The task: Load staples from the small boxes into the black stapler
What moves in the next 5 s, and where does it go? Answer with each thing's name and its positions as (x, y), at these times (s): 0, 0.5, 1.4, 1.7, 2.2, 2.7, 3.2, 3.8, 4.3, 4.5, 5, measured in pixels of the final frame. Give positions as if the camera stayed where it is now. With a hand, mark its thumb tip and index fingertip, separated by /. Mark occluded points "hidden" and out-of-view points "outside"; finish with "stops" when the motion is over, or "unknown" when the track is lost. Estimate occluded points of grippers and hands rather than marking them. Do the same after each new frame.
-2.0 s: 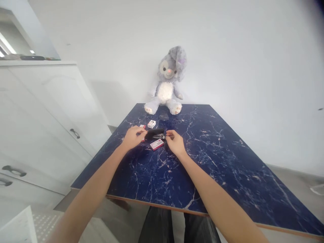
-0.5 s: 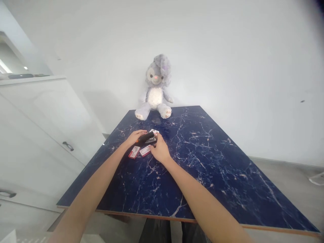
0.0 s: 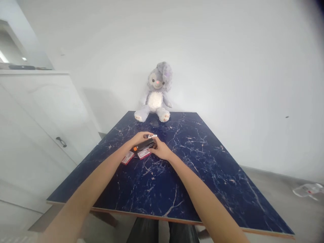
black stapler: (145, 145) (153, 150) stops
red and white staple box: (144, 154) (157, 164) stops
red and white staple box: (128, 158) (128, 158) (128, 158) (128, 158) (128, 158) (144, 153) (156, 148) (156, 147) (153, 143) stops
small white box with black print: (152, 136) (151, 145) stops
left hand: (150, 140)/(153, 136) (141, 146)/(145, 138) (142, 152)/(145, 138) (142, 153)/(145, 140) (138, 153)/(142, 143) (138, 146)/(139, 146) (142, 143)/(146, 142) (152, 146)/(149, 146) (149, 144)/(147, 145) (145, 141)/(143, 143) (146, 143)/(144, 144)
right hand: (149, 150)/(149, 139) (159, 153)/(161, 151) (162, 157)/(159, 145) (163, 156)/(160, 147) (155, 159)/(150, 158) (132, 173)/(124, 168) (157, 153)/(160, 140) (154, 154)/(156, 143) (159, 151)/(160, 140) (161, 149)/(161, 140) (163, 149)/(160, 149)

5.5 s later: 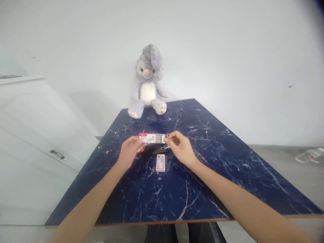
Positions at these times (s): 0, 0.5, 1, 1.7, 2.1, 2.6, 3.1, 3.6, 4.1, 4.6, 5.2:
black stapler: (154, 148) (154, 148) (154, 148) (154, 148) (154, 148) (154, 148) (154, 148) (154, 147) (162, 144) stops
red and white staple box: (150, 138) (155, 145) (154, 141) (150, 147) (151, 163) (146, 167) (146, 167) (146, 167) (146, 167) (146, 167) (150, 169)
red and white staple box: hidden hidden hidden hidden (142, 147) (142, 148) (144, 146) (145, 146) (147, 147) (148, 147) (155, 153)
strip of staples: hidden (164, 138) (171, 132) (170, 132) (177, 135) (171, 144) hidden hidden hidden hidden hidden
left hand: (144, 141)/(141, 143) (153, 152)/(151, 142) (150, 148)/(148, 140) (147, 149)/(147, 142) (146, 167)/(150, 158) (138, 149)/(138, 149) (143, 151)/(143, 146) (148, 156)/(143, 154) (155, 152)/(154, 156) (148, 152)/(149, 143) (156, 163)/(159, 155)
right hand: (167, 139)/(170, 140) (164, 141)/(167, 143) (169, 135)/(171, 140) (169, 136)/(171, 137) (175, 136)/(172, 134) (170, 145)/(168, 145) (179, 144)/(176, 139) (172, 150)/(171, 151) (172, 146)/(167, 142) (172, 146)/(167, 137) (171, 149)/(163, 138)

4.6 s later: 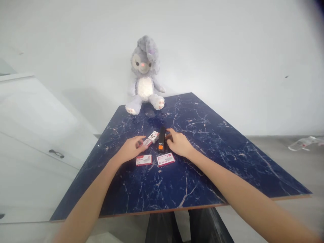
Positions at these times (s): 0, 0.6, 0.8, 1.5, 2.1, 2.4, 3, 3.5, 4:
red and white staple box: (166, 159) (166, 159) (166, 159) (161, 135) (149, 141) (152, 140) (150, 144) (151, 148) (153, 145)
red and white staple box: (144, 160) (149, 163) (150, 162) (153, 149) (154, 151) (155, 152) (155, 152) (154, 154) (155, 151)
red and white staple box: (147, 142) (154, 147) (155, 148) hidden hidden hidden hidden hidden hidden
left hand: (147, 147)/(148, 139) (155, 157)/(158, 150) (148, 167)/(152, 153) (154, 152)/(155, 146) (148, 146)/(148, 141) (150, 149)/(149, 133) (149, 146)/(147, 141) (156, 155)/(155, 143) (158, 152)/(155, 143)
right hand: (171, 140)/(165, 132) (169, 144)/(162, 133) (169, 151)/(169, 150) (165, 140)/(171, 142) (152, 149)/(155, 148) (157, 147)/(154, 141) (160, 145)/(154, 138) (162, 145)/(156, 138) (163, 139)/(162, 135)

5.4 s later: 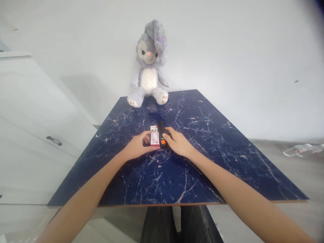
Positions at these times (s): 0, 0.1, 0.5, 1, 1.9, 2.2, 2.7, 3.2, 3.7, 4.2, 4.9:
black stapler: (162, 135) (162, 134) (163, 133) (203, 113) (223, 106) (221, 107) (189, 114) (163, 120) (160, 122) (203, 111) (212, 114)
red and white staple box: (155, 139) (155, 138) (155, 138) (192, 120) (214, 112) (212, 113) (184, 121) (158, 126) (154, 126) (196, 116) (205, 117)
red and white staple box: (156, 146) (156, 146) (156, 145) (194, 126) (213, 118) (211, 120) (184, 127) (160, 133) (155, 133) (198, 122) (204, 122)
small white box with black print: (154, 129) (154, 128) (154, 128) (191, 113) (211, 105) (208, 107) (178, 115) (154, 120) (153, 119) (193, 111) (199, 112)
left hand: (158, 148)/(154, 131) (157, 149)/(154, 130) (157, 149)/(154, 129) (194, 130)/(188, 114) unknown
right hand: (165, 134)/(163, 129) (165, 134)/(163, 129) (163, 136)/(163, 129) (200, 119)/(198, 114) (223, 112)/(222, 108) (221, 112)/(222, 109) (190, 120)/(191, 115) (165, 126)/(166, 120) (164, 130)/(162, 121) (202, 119)/(204, 111) (161, 134)/(157, 131)

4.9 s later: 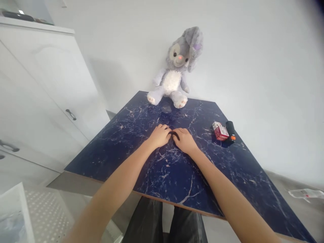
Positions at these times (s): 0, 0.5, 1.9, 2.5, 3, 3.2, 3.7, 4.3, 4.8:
black stapler: (231, 131) (231, 131) (231, 131) (234, 129) (185, 119) (156, 116) (144, 114) (149, 115) (149, 115)
red and white staple box: (223, 132) (223, 132) (223, 132) (222, 130) (178, 123) (150, 119) (138, 114) stops
red and white staple box: (221, 137) (221, 137) (221, 137) (219, 136) (177, 129) (149, 125) hidden hidden hidden
small white box with black print: (217, 126) (217, 126) (217, 126) (217, 124) (174, 118) (150, 113) (143, 110) stops
left hand: (171, 135)/(172, 132) (169, 128)/(169, 128) (175, 134)/(178, 131) (160, 130)/(161, 128) (150, 121)/(150, 117) (144, 118)/(143, 114) (137, 119)/(135, 112) (138, 119)/(134, 112) (133, 116)/(133, 113)
right hand: (175, 136)/(171, 132) (176, 136)/(172, 133) (179, 137)/(173, 134) (232, 132)/(245, 130) (184, 124)/(186, 121) (154, 119)/(158, 116) (151, 118)/(152, 109) (170, 114)/(169, 111) (159, 118)/(157, 114)

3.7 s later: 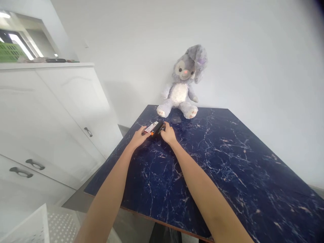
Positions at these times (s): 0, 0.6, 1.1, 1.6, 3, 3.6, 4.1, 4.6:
red and white staple box: (150, 128) (150, 129) (149, 127) (140, 129) stops
red and white staple box: hidden hidden hidden (149, 132) (155, 125) (171, 136) (168, 136) (171, 142)
left hand: (150, 133)/(147, 127) (150, 133)/(147, 126) (146, 130)/(146, 128) (137, 129)/(137, 127) (153, 131)/(152, 125) (168, 140)/(169, 135) (167, 137)/(168, 133) (168, 141)/(169, 138)
right hand: (164, 131)/(163, 122) (183, 126)/(181, 123) (172, 131)/(169, 127) (170, 132)/(169, 128) (168, 140)/(167, 139) (179, 134)/(177, 132) (179, 134)/(176, 132) (181, 140)/(179, 138)

